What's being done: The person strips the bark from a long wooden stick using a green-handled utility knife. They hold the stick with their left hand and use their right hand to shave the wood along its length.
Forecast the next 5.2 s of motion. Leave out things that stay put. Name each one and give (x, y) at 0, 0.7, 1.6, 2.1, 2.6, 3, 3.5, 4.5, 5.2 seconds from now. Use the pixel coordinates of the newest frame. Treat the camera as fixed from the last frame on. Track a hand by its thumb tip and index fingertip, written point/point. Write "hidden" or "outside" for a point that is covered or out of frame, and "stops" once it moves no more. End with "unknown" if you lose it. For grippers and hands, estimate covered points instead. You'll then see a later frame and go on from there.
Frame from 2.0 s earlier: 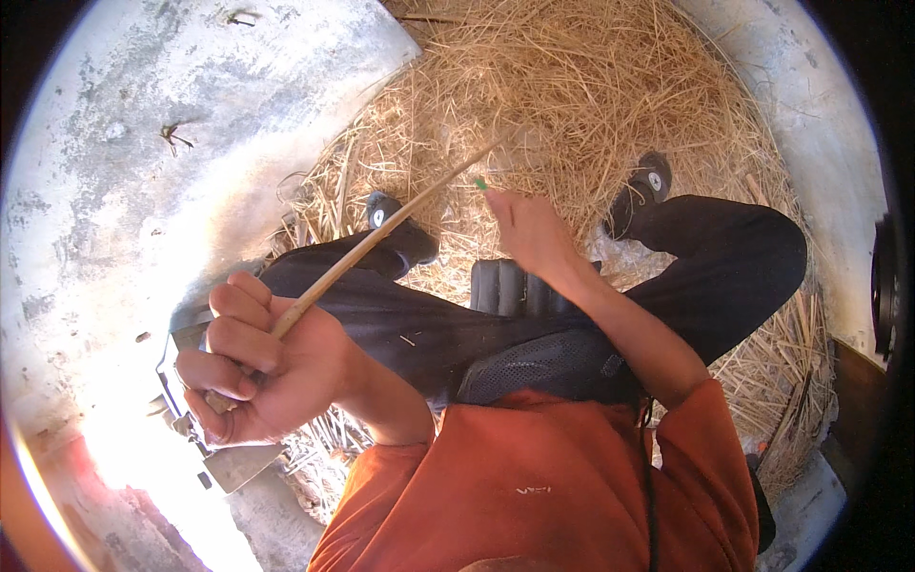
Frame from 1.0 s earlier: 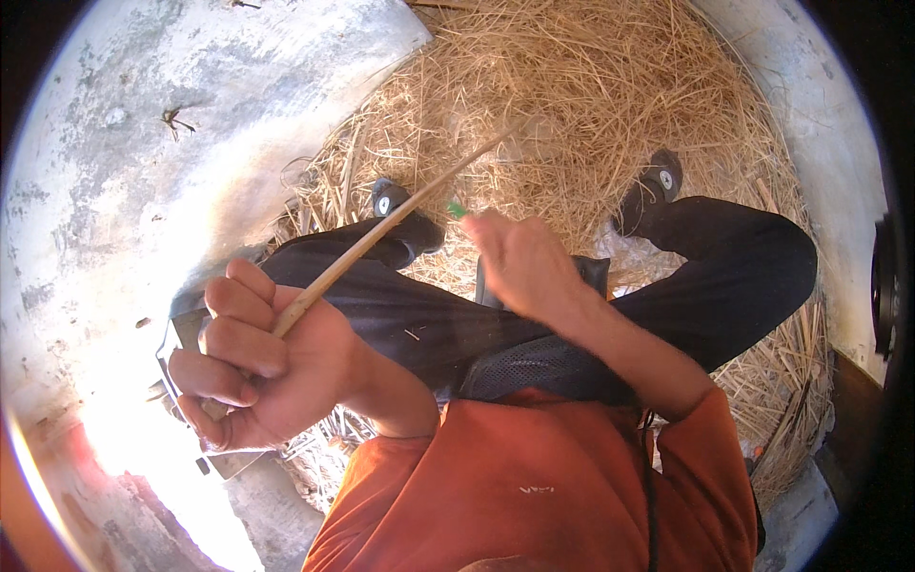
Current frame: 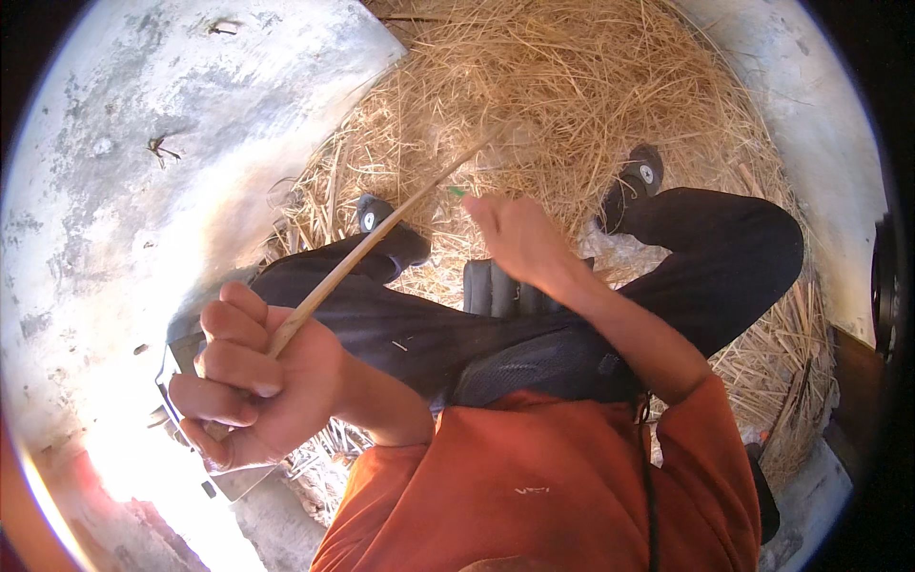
long wooden stick: (359, 253) (351, 262) (351, 263) (354, 261) (359, 253) (362, 250) (363, 246) (338, 273) (331, 320)
green-handled utility knife: (456, 193) (387, 274) (420, 245) (437, 233) (440, 221) (461, 201) (457, 203) (373, 278) (402, 293)
left hand: (183, 421)/(245, 406) (195, 429)/(253, 412) (193, 427)/(252, 410) (191, 427)/(250, 410) (189, 419)/(243, 405) (186, 418)/(242, 401) (183, 418)/(239, 398) (198, 442)/(257, 412) (223, 462)/(278, 428)
right hand: (472, 203)/(483, 223) (409, 291)/(439, 305) (443, 267)/(465, 282) (451, 252)/(470, 261) (455, 234)/(475, 252) (473, 212)/(491, 233) (470, 214)/(489, 236) (394, 285)/(440, 312) (404, 315)/(443, 309)

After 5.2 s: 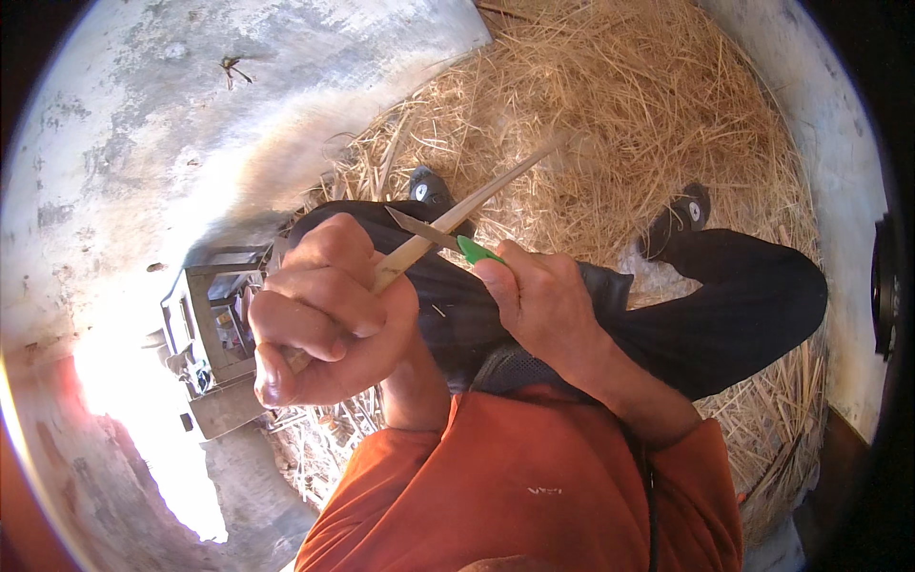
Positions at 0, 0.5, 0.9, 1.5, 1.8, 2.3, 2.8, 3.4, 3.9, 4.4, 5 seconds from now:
long wooden stick: (429, 236) (415, 239) (454, 203) (444, 176) (434, 195) (452, 178) (454, 187) (428, 186) (443, 171) (426, 174) (353, 46)
green-handled utility knife: (470, 249) (513, 242) (486, 198) (593, 184) (477, 211) (584, 184) (506, 209) (463, 204) (566, 179) (562, 173) (516, 121)
left hand: (254, 368)/(330, 343) (235, 332)/(320, 304) (244, 288)/(321, 293) (223, 264)/(297, 288) (238, 283)/(311, 302) (242, 315)/(315, 317) (262, 255)/(307, 290) (216, 275)/(282, 271) (207, 283)/(286, 274) (207, 246)/(266, 272) unknown
right hand: (471, 269)/(504, 275) (523, 264)/(542, 278) (507, 230)/(531, 253) (605, 198)/(599, 223) (487, 236)/(516, 265) (591, 200)/(598, 222) (504, 224)/(513, 232) (474, 228)/(495, 231) (575, 192)/(574, 216) (561, 192)/(572, 201) (496, 137)/(518, 127)

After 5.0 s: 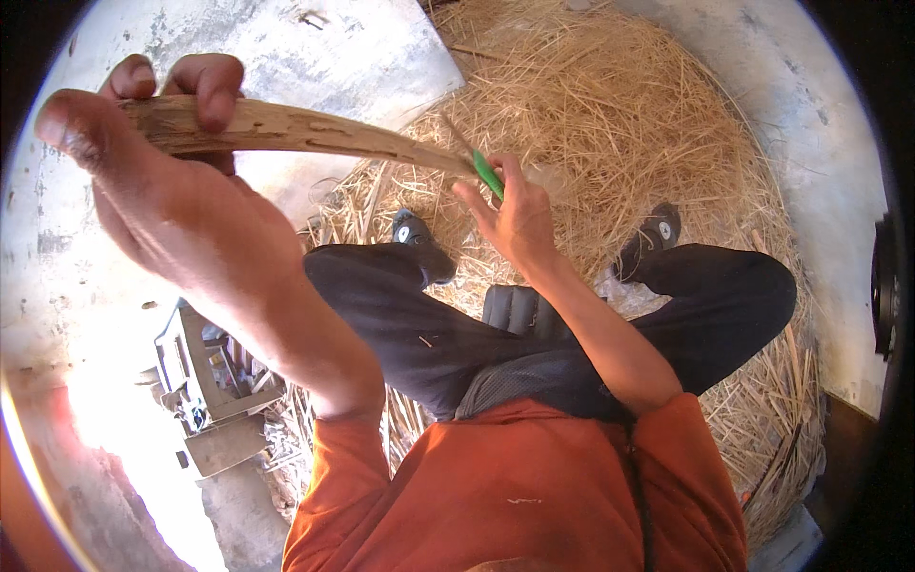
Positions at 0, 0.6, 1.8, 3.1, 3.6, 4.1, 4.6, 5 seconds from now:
long wooden stick: (343, 137) (460, 198) (465, 193) (439, 188) (456, 191) (460, 189) (465, 186) (459, 178)
green-handled utility knife: (483, 169) (465, 231) (516, 213) (511, 158) (468, 234) (459, 230) (471, 221) (487, 204)
left hand: (47, 134)/(144, 65) (364, 242)/(381, 222) (325, 239)/(377, 242) (329, 185)/(368, 199) (329, 218)/(371, 233) (316, 214)/(370, 234) (319, 210)/(371, 242) (307, 193)/(359, 228)
right hand: (466, 184)/(486, 173) (476, 242)/(488, 262) (515, 223)/(525, 240) (521, 177)/(525, 188) (474, 243)/(490, 249) (480, 237)/(486, 248) (488, 233)/(492, 243) (494, 223)/(500, 236)

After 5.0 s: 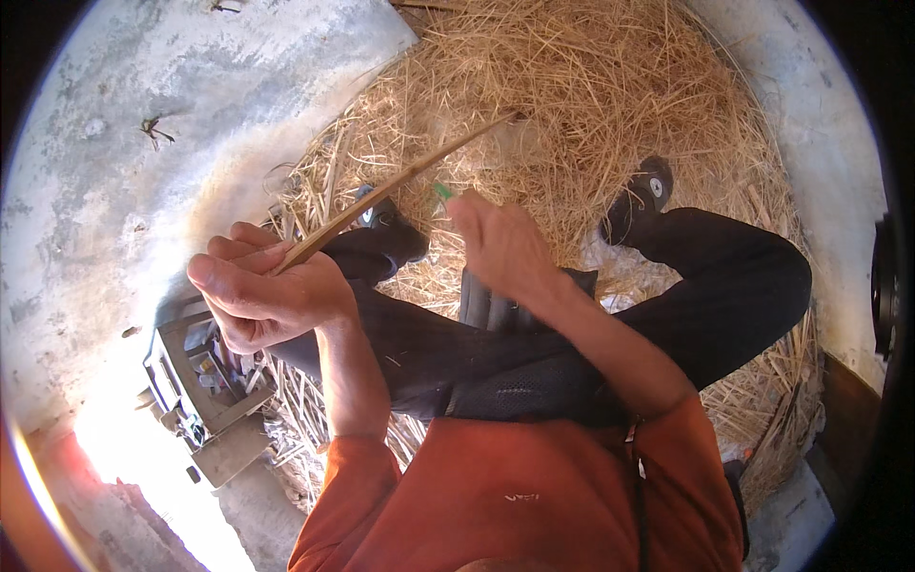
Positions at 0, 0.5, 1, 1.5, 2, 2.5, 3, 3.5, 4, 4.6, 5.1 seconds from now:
long wooden stick: (386, 189) (394, 188) (394, 198) (364, 202) (353, 207) (348, 207) (369, 212) (378, 207) (389, 208) (405, 202) (403, 204)
green-handled utility knife: (443, 193) (441, 196) (457, 179) (438, 196) (394, 239) (435, 212) (408, 250) (446, 210) (444, 208) (505, 173) (423, 234)
left hand: (190, 267)/(269, 283) (192, 268)/(272, 284) (205, 281)/(278, 283) (202, 285)/(269, 257) (179, 270)/(269, 268) (200, 280)/(267, 247) (199, 310)/(254, 298) (209, 308)/(258, 296) (225, 323)/(271, 299) (240, 341)/(282, 297) (214, 358)/(298, 327)
right hand: (453, 217)/(463, 228) (453, 211)/(461, 221) (468, 190)/(480, 210) (452, 208)/(463, 231) (400, 263)/(426, 268) (443, 228)/(457, 241) (417, 276)/(445, 285) (457, 222)/(474, 243) (455, 216)/(480, 246) (502, 173)/(517, 202) (436, 245)/(455, 259)

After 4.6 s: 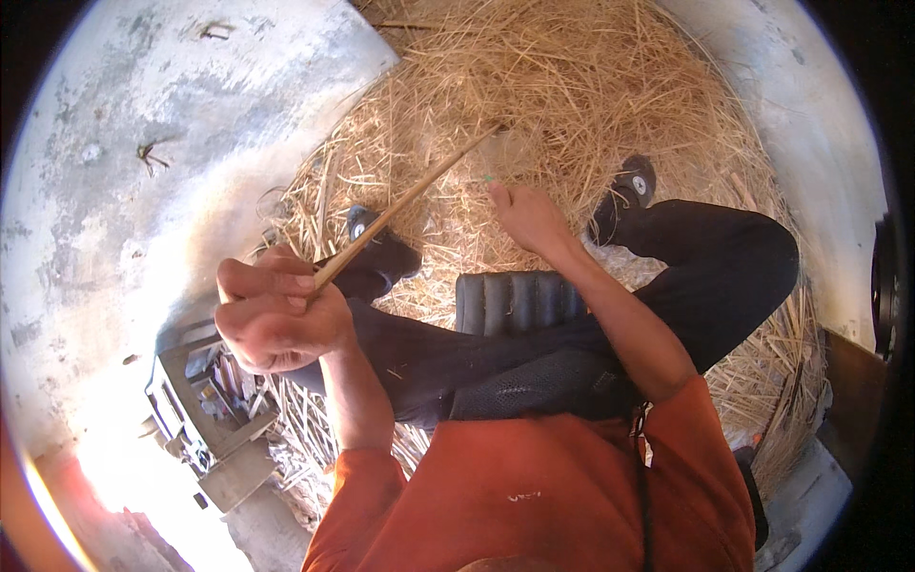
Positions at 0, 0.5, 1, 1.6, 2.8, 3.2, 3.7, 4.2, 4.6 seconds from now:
long wooden stick: (397, 206) (396, 210) (381, 205) (398, 201) (370, 208) (360, 204) (361, 202) (369, 193) (377, 192)
green-handled utility knife: (490, 180) (415, 241) (489, 177) (381, 218) (494, 163) (387, 194) (420, 189) (429, 192) (471, 173)
left hand: (248, 338)/(286, 301) (222, 359)/(301, 330) (214, 286)/(271, 300) (200, 272)/(255, 292) (208, 261)/(257, 283) (172, 280)/(244, 280) (171, 275)/(249, 283) (199, 250)/(246, 282) (213, 258)/(256, 286)
right hand: (488, 181)/(504, 208) (428, 251)/(447, 264) (481, 197)/(496, 210) (404, 226)/(415, 238) (499, 171)/(509, 178) (402, 206)/(424, 229) (437, 194)/(461, 221) (438, 199)/(462, 229) (471, 181)/(492, 207)

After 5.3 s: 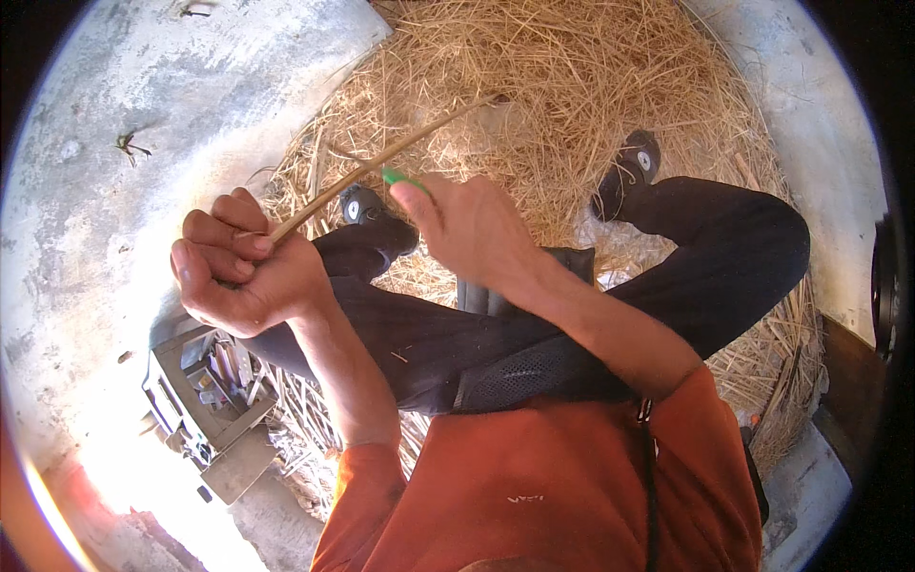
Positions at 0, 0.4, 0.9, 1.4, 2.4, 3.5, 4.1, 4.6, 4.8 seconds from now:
long wooden stick: (366, 167) (367, 161) (362, 156) (359, 162) (351, 166) (356, 160) (378, 154) (372, 149) (370, 153)
green-handled utility knife: (393, 177) (410, 158) (475, 139) (418, 142) (386, 184) (407, 147) (420, 135) (470, 114) (443, 116)
left hand: (177, 246)/(227, 275) (178, 239)/(231, 271) (177, 244)/(224, 272) (167, 245)/(226, 272) (150, 253)/(223, 268) (153, 241)/(218, 267) (151, 241)/(218, 276) (148, 238)/(208, 269) (145, 248)/(207, 277)
right hand: (415, 180)/(439, 201) (429, 159)/(455, 190) (464, 147)/(484, 182) (438, 148)/(465, 178) (398, 193)/(416, 207) (413, 165)/(446, 191) (439, 142)/(468, 171) (477, 121)/(493, 135) (461, 134)/(478, 145)

